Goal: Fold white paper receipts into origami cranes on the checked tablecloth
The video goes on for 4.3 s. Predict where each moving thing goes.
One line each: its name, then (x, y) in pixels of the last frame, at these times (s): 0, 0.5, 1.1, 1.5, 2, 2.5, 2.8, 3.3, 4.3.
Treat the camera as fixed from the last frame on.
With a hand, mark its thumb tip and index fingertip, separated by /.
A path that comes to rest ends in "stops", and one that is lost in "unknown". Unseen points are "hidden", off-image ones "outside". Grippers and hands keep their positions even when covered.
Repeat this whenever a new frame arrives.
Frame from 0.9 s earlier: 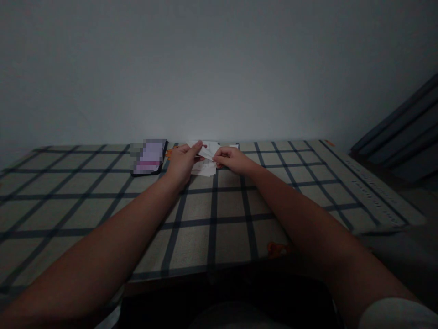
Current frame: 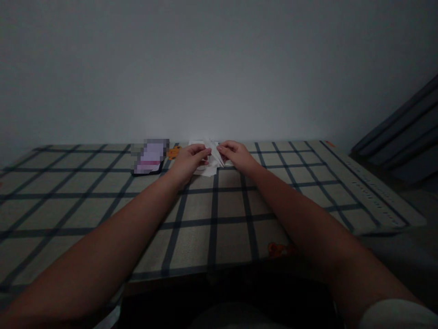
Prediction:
left hand: (214, 150)/(211, 154) (213, 151)/(208, 149) (216, 153)/(214, 150) (213, 153)/(213, 150) (213, 154)/(210, 139) (211, 153)/(213, 150) stops

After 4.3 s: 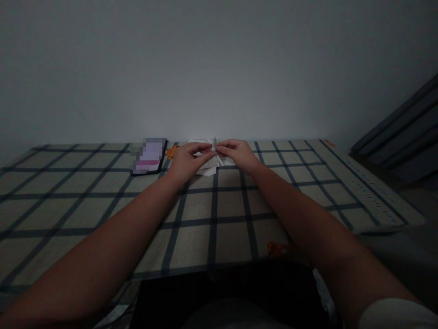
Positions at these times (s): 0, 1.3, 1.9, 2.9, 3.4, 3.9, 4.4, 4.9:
white origami paper crane: (215, 151) (215, 151) (213, 152) (212, 155) (211, 159) stops
left hand: (216, 153)/(213, 150) (212, 151)/(210, 153) (212, 153)/(207, 139) (213, 146)/(215, 149) (215, 157)/(216, 156) (214, 152)/(217, 155) (215, 154)/(216, 157) (216, 155)/(214, 158)

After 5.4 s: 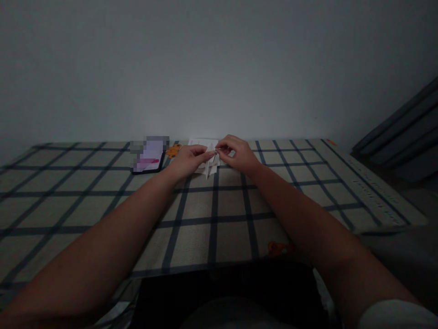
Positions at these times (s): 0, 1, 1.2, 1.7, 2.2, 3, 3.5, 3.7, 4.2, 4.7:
white origami paper crane: (211, 160) (209, 152) (210, 152) (209, 152) (208, 149) (209, 152) (210, 154) (212, 155) (215, 152) (213, 149)
left hand: (216, 153)/(212, 160) (214, 148)/(214, 152) (215, 149)/(213, 153) (214, 148)/(212, 153) (212, 146)/(210, 150) (212, 147)/(212, 150) (212, 145)/(213, 154) (214, 146)/(214, 154) (212, 147)/(214, 151) (214, 148)/(215, 146)
right hand: (218, 152)/(218, 152) (218, 149)/(216, 151) (218, 149)/(217, 151) (217, 150)/(216, 151) (214, 150)/(217, 152) (214, 146)/(216, 149) (215, 149)/(213, 146) (217, 147)/(215, 148) (222, 142)/(218, 140) (217, 149)/(213, 147)

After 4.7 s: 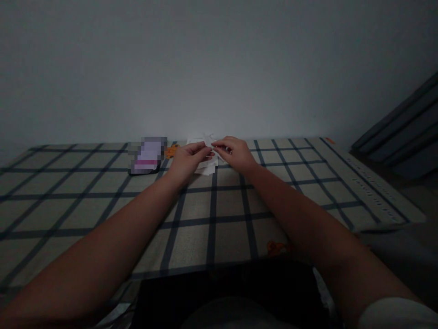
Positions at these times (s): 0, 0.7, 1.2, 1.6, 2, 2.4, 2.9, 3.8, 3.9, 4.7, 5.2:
left hand: (212, 148)/(213, 146) (213, 148)/(212, 146) (211, 150)/(211, 147) (210, 149)/(211, 147) (210, 151)/(210, 149) (208, 153)/(211, 147) (208, 151)/(211, 146) (211, 148)/(209, 148) (211, 148)/(209, 149) (208, 151)/(205, 135) (210, 153)/(206, 156)

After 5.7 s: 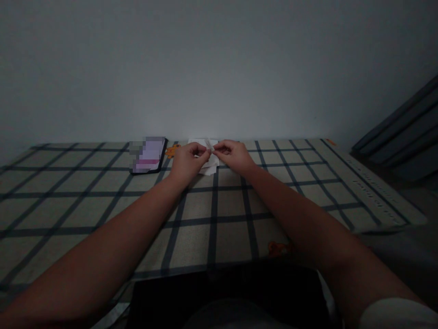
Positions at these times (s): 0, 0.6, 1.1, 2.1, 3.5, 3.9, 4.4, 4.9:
white origami paper crane: (211, 151) (212, 150) (214, 151) (213, 149) (216, 144) (213, 146) (214, 143) (213, 142)
right hand: (213, 153)/(212, 151) (215, 151)/(213, 155) (214, 147)/(215, 155) (219, 149)/(215, 151) (228, 134)/(226, 140) (216, 141)/(217, 145) (223, 137)/(223, 144) (222, 138)/(218, 140)

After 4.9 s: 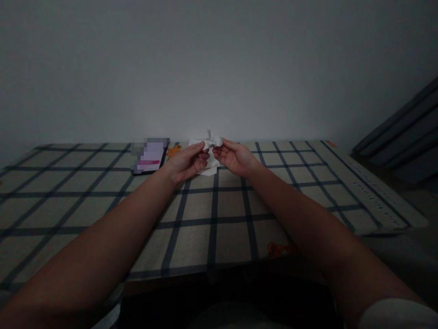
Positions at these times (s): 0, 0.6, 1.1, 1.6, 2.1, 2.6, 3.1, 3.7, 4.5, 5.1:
white origami paper crane: (212, 143) (214, 148) (214, 149) (209, 153) (246, 138) (253, 146) (252, 144) (255, 139) stops
white printed paper sheet: (203, 159) (203, 159) (203, 159) (203, 159) (203, 159) (203, 159) (203, 159) (203, 159) (206, 153) (209, 140)
left hand: (206, 144)/(207, 143) (206, 148)/(205, 146) (201, 147)/(202, 140) (209, 151)/(210, 145) (215, 149)/(218, 149) (226, 159)/(226, 160) (226, 159)/(226, 161) (223, 156)/(224, 157) (205, 148)/(208, 148) (205, 146)/(200, 139)
right hand: (221, 139)/(217, 141) (225, 142)/(227, 143) (228, 145)/(227, 147) (212, 153)/(210, 152) (246, 137)/(249, 138) (250, 145)/(253, 142) (253, 143)/(254, 143) (253, 132)/(255, 135) (211, 166)/(211, 166) (219, 138)/(220, 142)

